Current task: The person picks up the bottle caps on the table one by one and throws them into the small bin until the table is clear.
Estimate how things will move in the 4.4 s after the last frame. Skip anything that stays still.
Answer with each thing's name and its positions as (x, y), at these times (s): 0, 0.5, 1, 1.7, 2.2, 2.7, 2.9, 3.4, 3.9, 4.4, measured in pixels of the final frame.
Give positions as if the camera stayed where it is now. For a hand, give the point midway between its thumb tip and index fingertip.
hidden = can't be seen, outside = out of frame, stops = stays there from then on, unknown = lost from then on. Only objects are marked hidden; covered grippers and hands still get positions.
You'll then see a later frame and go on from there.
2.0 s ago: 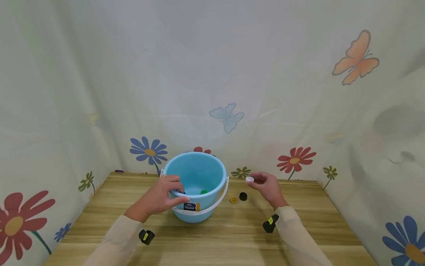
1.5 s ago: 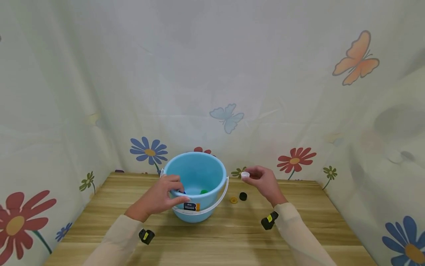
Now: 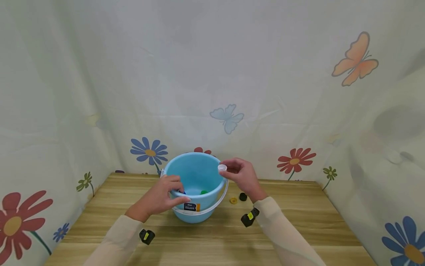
white bottle cap: (222, 168) (218, 166) (214, 165) (212, 165) (211, 164) hidden hidden hidden hidden hidden
right hand: (217, 166) (212, 165) (209, 164) (207, 163) (206, 163) (207, 162) (208, 162) (215, 162) (223, 164) (232, 168)

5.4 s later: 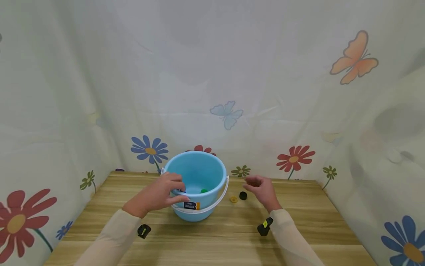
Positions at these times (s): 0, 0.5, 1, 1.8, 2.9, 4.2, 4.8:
right hand: (240, 180) (239, 185) (239, 188) (237, 192) stops

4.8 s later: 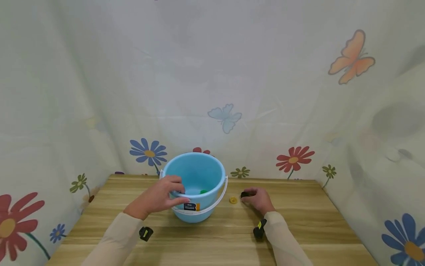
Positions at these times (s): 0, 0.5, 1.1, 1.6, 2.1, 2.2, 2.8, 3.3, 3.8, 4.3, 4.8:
black bottle cap: (244, 195) (247, 193) (247, 184) (244, 177) (242, 172) (241, 172) (236, 169) (232, 168) (227, 166) (221, 164) (218, 164)
right hand: (238, 194) (240, 193) (240, 182) (238, 177) (236, 172) (235, 171) (231, 168) (226, 167) (221, 165) (216, 164) (213, 164)

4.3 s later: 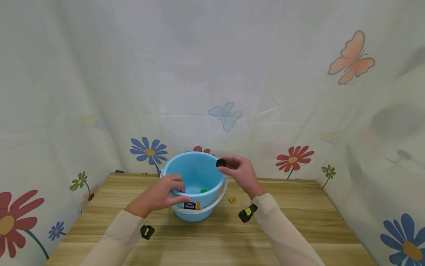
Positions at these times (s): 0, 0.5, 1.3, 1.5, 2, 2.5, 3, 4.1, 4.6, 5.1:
right hand: (216, 162) (213, 163) (210, 162) (210, 163) (209, 162) (209, 162) (208, 161) (215, 161) (219, 163) (225, 165)

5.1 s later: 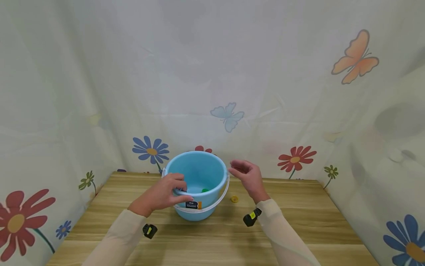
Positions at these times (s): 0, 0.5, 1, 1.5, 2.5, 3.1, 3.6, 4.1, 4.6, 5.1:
right hand: (226, 164) (229, 168) (230, 174) (230, 182) (229, 194) stops

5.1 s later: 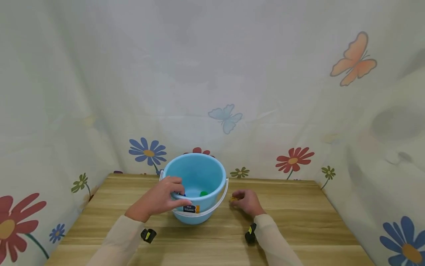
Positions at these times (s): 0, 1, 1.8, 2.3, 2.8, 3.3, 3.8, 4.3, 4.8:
yellow bottle cap: (234, 199) (235, 185) (236, 175) (233, 171) (228, 171) (222, 169) (218, 168) (217, 166) (214, 167)
right hand: (227, 198) (229, 183) (230, 174) (227, 171) (222, 169) (217, 168) (213, 166) (211, 164) (209, 165)

